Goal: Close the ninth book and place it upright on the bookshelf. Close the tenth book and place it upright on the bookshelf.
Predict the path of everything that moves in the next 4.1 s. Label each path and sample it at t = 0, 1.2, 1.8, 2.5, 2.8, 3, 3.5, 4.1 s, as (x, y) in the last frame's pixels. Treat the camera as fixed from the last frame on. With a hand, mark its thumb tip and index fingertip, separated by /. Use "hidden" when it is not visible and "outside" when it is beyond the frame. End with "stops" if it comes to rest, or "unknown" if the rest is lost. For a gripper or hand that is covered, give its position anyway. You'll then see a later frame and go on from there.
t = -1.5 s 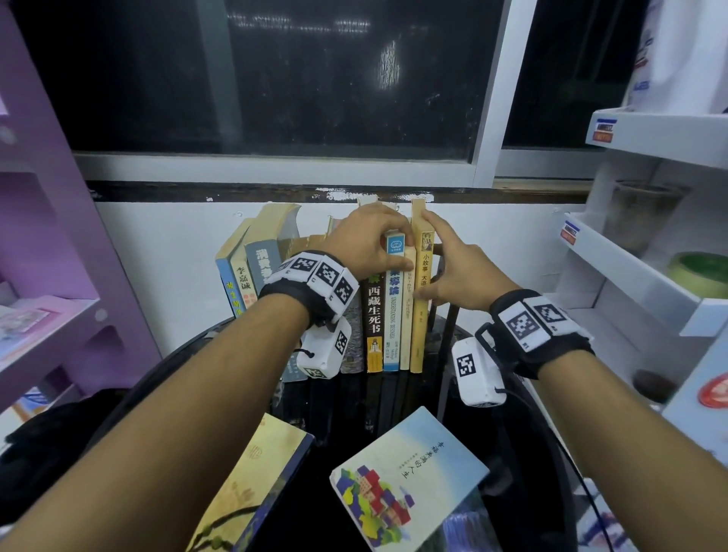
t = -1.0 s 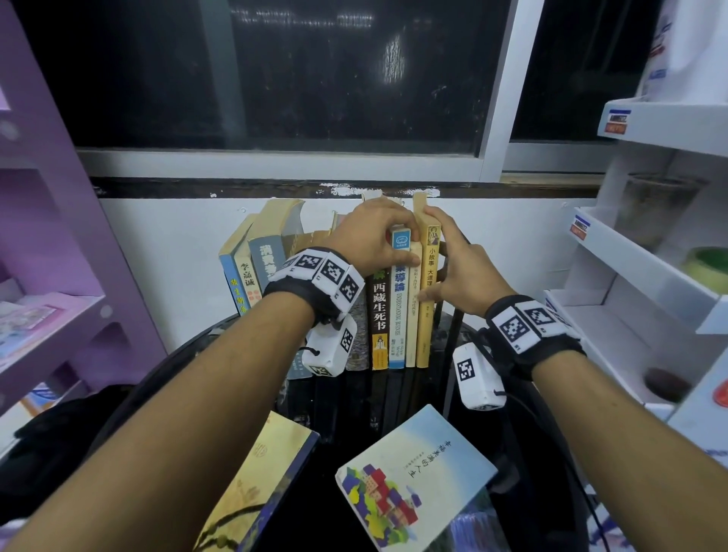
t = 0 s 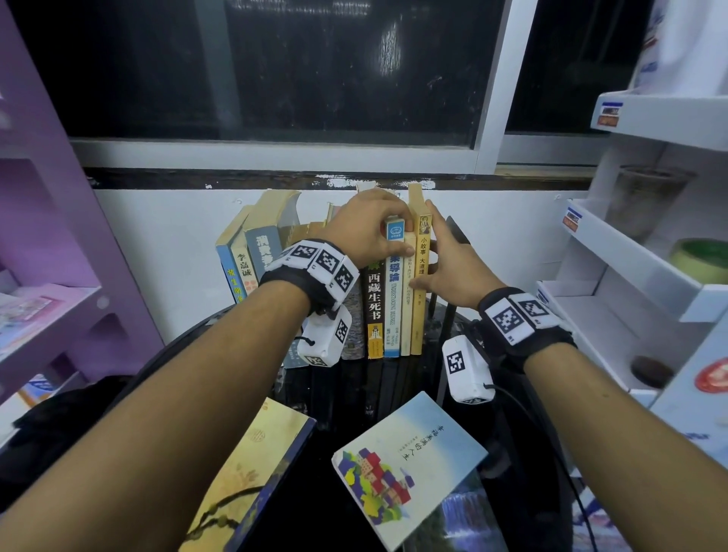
pale blue book with colorful houses: (408, 468) (408, 468) (409, 462) (399, 449) (388, 428) (392, 424) (438, 395) (465, 332)
left hand: (414, 247)/(410, 227) (408, 370)/(401, 332) (421, 478)/(397, 416) (408, 437)/(388, 412) (387, 380)/(372, 383) (389, 364)/(378, 364) (421, 328)/(413, 316) (436, 223)/(436, 195)
right hand: (409, 278)/(426, 198) (432, 413)/(442, 374) (435, 480)/(462, 451) (432, 456)/(440, 408) (419, 410)/(429, 382) (420, 392)/(421, 380) (463, 372)/(459, 343) (482, 311)/(482, 287)

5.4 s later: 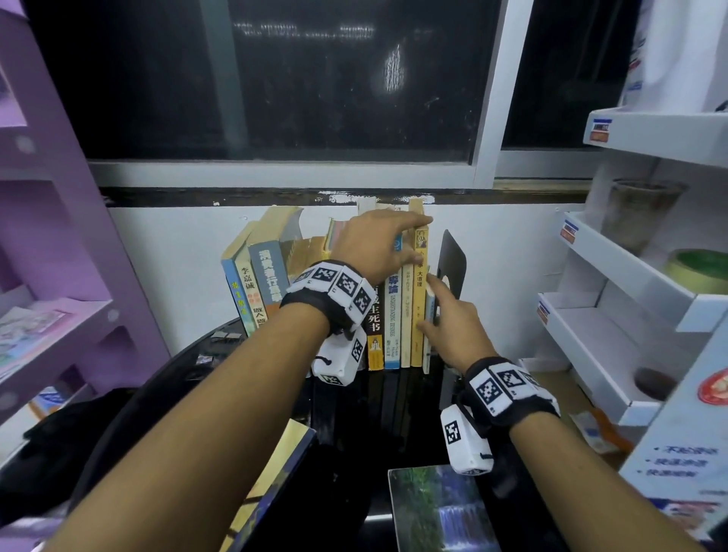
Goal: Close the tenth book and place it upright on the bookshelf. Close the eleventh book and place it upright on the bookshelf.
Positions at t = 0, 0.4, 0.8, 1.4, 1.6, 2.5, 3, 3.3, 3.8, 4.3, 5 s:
small green waterfall book: (442, 513) (442, 513) (442, 513) (442, 513) (442, 513) (442, 513) (447, 505) (450, 506) (448, 493) (423, 428) (435, 376)
left hand: (422, 252)/(426, 214) (421, 254)/(425, 215) (420, 252)/(424, 214) (423, 253)/(427, 213) (423, 252)/(427, 213) (422, 396)/(418, 346) (435, 521)/(422, 449) outside/(423, 466) (426, 549)/(422, 464) (411, 434)/(397, 388) (418, 350)/(406, 317)
right hand: (419, 319)/(421, 273) (418, 343)/(423, 269) (416, 339)/(420, 269) (418, 334)/(425, 263) (418, 333)/(429, 266) (432, 454)/(438, 403) (445, 536)/(443, 447) (458, 550)/(445, 460) outside/(458, 471) (433, 453)/(447, 401) (456, 374)/(450, 348)

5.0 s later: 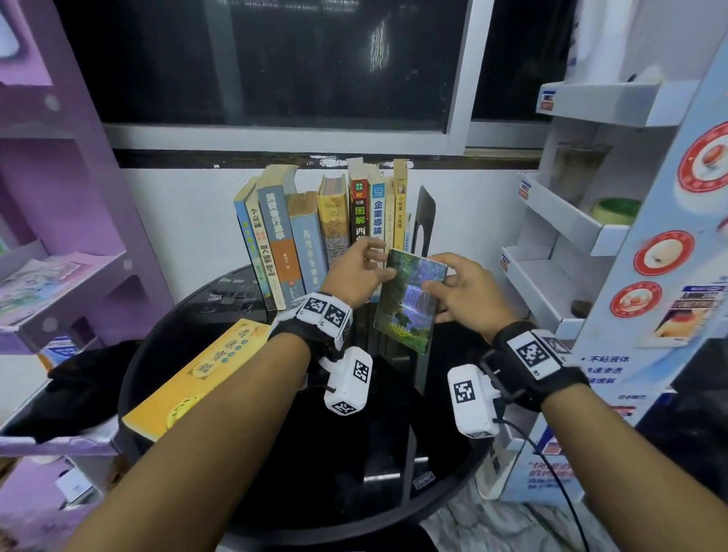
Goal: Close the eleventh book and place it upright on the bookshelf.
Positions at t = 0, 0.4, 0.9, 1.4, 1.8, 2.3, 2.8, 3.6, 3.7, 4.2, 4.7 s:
small green waterfall book: (409, 300) (429, 281) (425, 270) (415, 271) (413, 271) (410, 270) (408, 266) stops
left hand: (394, 269)/(385, 247) (393, 216)/(395, 193) (409, 202)/(414, 170) (398, 200)/(403, 169) (397, 200)/(403, 167) (397, 200)/(402, 168) (395, 199)/(402, 168) (395, 199)/(403, 169) (396, 199)/(404, 168) (391, 195)/(401, 166) (361, 214)/(364, 178)
right hand: (423, 283)/(419, 264) (436, 263)/(434, 246) (431, 256)/(430, 240) (410, 266)/(414, 238) (410, 282)/(411, 234) (405, 277)/(404, 230) (404, 272)/(404, 232) (403, 269)/(403, 228) (403, 269)/(403, 228) (403, 259)/(402, 222) (406, 254)/(404, 234)

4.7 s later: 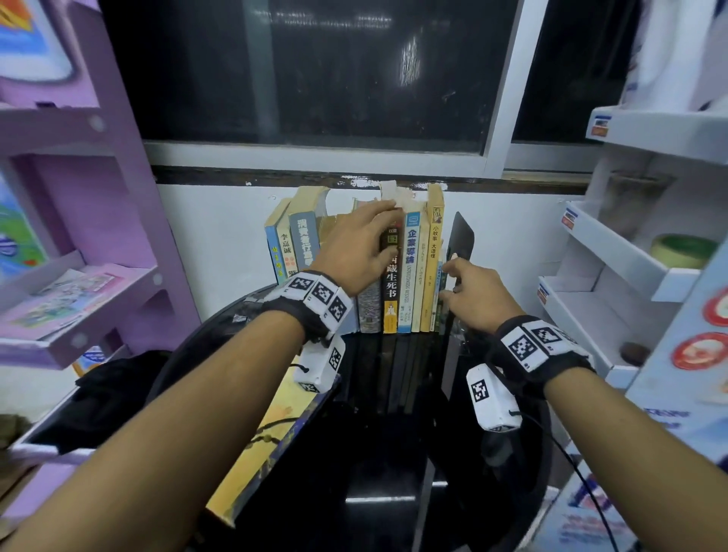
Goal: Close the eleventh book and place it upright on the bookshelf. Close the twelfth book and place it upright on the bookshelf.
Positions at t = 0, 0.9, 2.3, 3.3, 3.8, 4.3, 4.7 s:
large yellow book with dark blue spine: (271, 438) (258, 427) (255, 428) (272, 353) (275, 359) (280, 370) (355, 360)
left hand: (397, 246)/(402, 208) (273, 367)/(266, 332) (260, 422)/(243, 364) (275, 332)/(267, 296) (274, 290)/(268, 278) (279, 287)/(277, 276) (346, 271)/(337, 254)
right hand: (442, 288)/(440, 266) (284, 380)/(314, 349) (284, 426)/(319, 363) (299, 327)/(320, 274) (297, 315)/(307, 290) (301, 341)/(292, 276) (376, 326)/(365, 266)

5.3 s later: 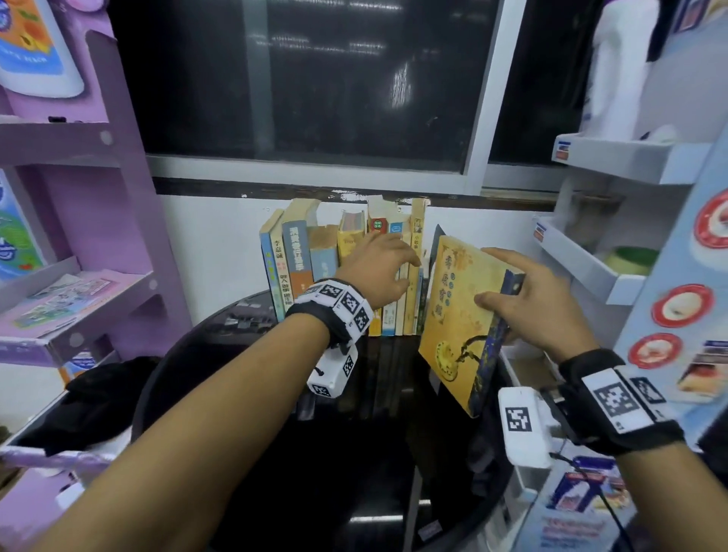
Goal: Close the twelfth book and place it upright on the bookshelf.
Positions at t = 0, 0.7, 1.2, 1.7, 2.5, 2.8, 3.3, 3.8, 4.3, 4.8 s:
large yellow book with dark blue spine: (466, 323) (476, 282) (470, 269) (466, 253) (447, 238) (441, 250) (436, 261) (438, 265) (433, 272) (432, 275)
left hand: (409, 276)/(419, 259) (415, 295)/(434, 283) (397, 295)/(419, 283) (400, 294)/(415, 283) (398, 298)/(415, 283) (399, 295)/(419, 285) (320, 242)/(322, 205) (293, 240)/(273, 215) (299, 238)/(288, 211) (298, 238)/(287, 211)
right hand: (479, 297)/(478, 255) (489, 259)/(490, 219) (482, 244)/(486, 206) (475, 224)/(482, 190) (454, 217)/(465, 187) (446, 229)/(455, 202) (439, 232)/(444, 213) (425, 238)/(441, 218) (423, 268)/(430, 220) (423, 270)/(427, 225)

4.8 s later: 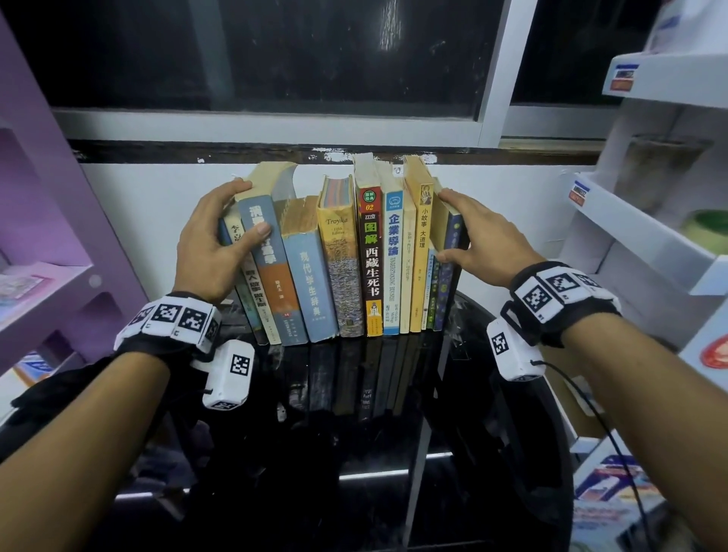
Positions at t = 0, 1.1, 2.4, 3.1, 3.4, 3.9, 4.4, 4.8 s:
left hand: (264, 221)/(245, 183) (269, 234)/(236, 174) (278, 226)/(265, 217) (277, 225)/(267, 214) (276, 225)/(265, 216) (271, 228)/(253, 218) (253, 220)/(227, 185) (241, 203)/(229, 159)
right hand: (436, 255)/(441, 193) (432, 257)/(453, 187) (449, 248)/(453, 203) (448, 249)/(448, 213) (446, 249)/(448, 215) (452, 249)/(445, 217) (445, 220)/(460, 175) (315, 297)/(294, 250)

